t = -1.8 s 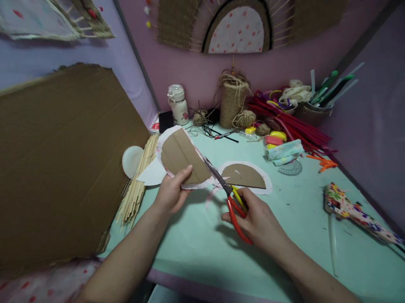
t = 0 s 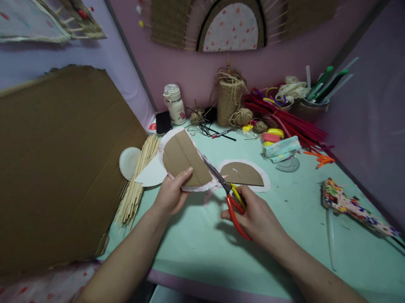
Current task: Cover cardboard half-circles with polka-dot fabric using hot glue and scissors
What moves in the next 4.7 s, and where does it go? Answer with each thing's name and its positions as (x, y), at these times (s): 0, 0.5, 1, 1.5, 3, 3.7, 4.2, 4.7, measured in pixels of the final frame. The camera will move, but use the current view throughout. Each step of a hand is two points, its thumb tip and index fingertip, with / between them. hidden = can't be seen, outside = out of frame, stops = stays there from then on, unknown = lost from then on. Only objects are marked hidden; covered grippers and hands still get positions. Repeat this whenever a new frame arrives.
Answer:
cardboard half-circle with polka-dot fabric: (185, 159) (186, 159) (187, 159) (189, 160) (191, 162) (194, 162) (196, 164) (197, 164)
left hand: (193, 168)/(186, 153) (193, 168)/(185, 152) (189, 165)/(181, 151) (192, 168)/(186, 152) (193, 169)/(188, 153) (194, 169)/(192, 154) (197, 171)/(196, 157) (197, 172)/(196, 157)
right hand: (223, 208)/(235, 203) (232, 206)/(236, 205) (231, 205)/(237, 205) (224, 207)/(237, 201) (234, 203)/(239, 204) (227, 206)/(238, 202) (231, 206)/(239, 203) (233, 204)/(239, 203)

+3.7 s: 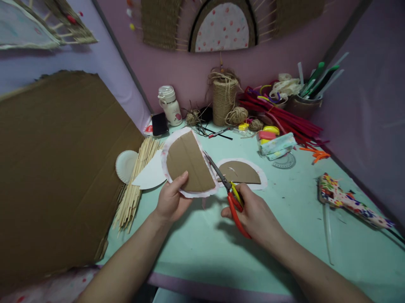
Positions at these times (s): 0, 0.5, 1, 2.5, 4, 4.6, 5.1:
cardboard half-circle with polka-dot fabric: (189, 163) (192, 165) (193, 165) (189, 164) (215, 180) (212, 180) (211, 180)
red and yellow scissors: (230, 190) (231, 191) (231, 191) (215, 209) (226, 228) stops
left hand: (189, 170)/(187, 155) (192, 172)/(192, 158) (192, 172)/(192, 158) (186, 169)/(196, 160) (215, 186)/(217, 172) stops
right hand: (224, 205)/(235, 201) (228, 205)/(235, 202) (230, 203)/(236, 202) (223, 203)/(221, 206) (236, 184)/(226, 193) (228, 191)/(225, 199) (224, 192)/(224, 197)

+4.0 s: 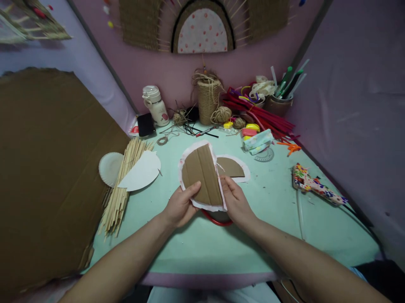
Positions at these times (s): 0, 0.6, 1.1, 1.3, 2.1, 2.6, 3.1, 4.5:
cardboard half-circle with polka-dot fabric: (202, 176) (199, 176) (198, 177) (205, 180) (212, 186) (213, 187) (212, 187) (215, 190)
left hand: (202, 181)/(204, 168) (200, 181)/(203, 169) (200, 180)/(202, 167) (203, 186)/(207, 172) (212, 192)/(215, 183) (216, 195)/(216, 180) (217, 195)/(216, 179) (216, 196)/(219, 188)
right hand: (220, 177)/(212, 187) (214, 185)/(212, 193) (210, 187)/(210, 192) (228, 170)/(219, 183) (226, 170)/(216, 178) (225, 174)/(220, 181) (223, 174)/(221, 181) (225, 171)/(221, 175)

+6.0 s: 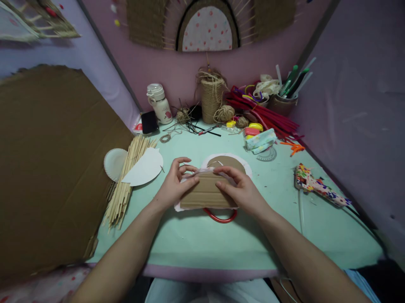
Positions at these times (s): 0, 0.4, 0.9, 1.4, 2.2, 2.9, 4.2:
cardboard half-circle with polka-dot fabric: (206, 190) (206, 197) (197, 171) (171, 153) (164, 150) (155, 147) (191, 166)
cardboard half-circle with polka-dot fabric: (227, 165) (227, 165) (227, 165) (222, 167) (231, 147) (231, 142) (231, 142)
thin fabric scraps: (188, 165) (188, 165) (188, 165) (188, 165) (188, 165) (196, 176) hidden
left hand: (199, 178)/(195, 164) (204, 184)/(208, 180) (189, 170)/(188, 163) (164, 155)/(161, 150) (157, 154)/(156, 151) (150, 153)/(147, 151) (183, 170)/(183, 155)
right hand: (218, 182)/(214, 173) (214, 186)/(208, 180) (229, 165)/(227, 159) (232, 165)/(233, 157) (238, 151)/(239, 147) (211, 178)/(215, 162) outside

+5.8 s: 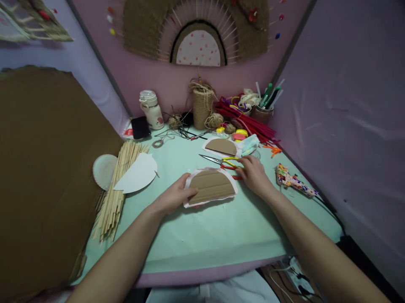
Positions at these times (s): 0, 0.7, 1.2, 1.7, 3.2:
cardboard half-circle with polka-dot fabric: (210, 187) (211, 182) (214, 195) stops
left hand: (199, 189)/(198, 181) (199, 186)/(197, 178) (202, 200)/(198, 194) (201, 201)/(200, 186) (210, 206)/(215, 206)
right hand: (238, 166)/(235, 162) (232, 192)/(237, 186) (223, 198)/(233, 184) (233, 207)/(230, 200) (294, 186)/(289, 175)

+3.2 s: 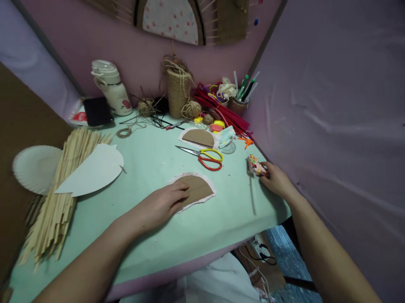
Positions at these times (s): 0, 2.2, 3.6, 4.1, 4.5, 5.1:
colorful patterned hot glue gun: (258, 167) (191, 208) hidden (224, 199) (197, 206) (199, 206)
left hand: (187, 202)/(192, 201) (172, 198)/(178, 197) (176, 187)/(176, 181) (173, 192)/(180, 188) (170, 196)/(180, 189) (170, 196)/(180, 189)
right hand: (262, 175)/(259, 165) (193, 220)/(209, 228) unknown

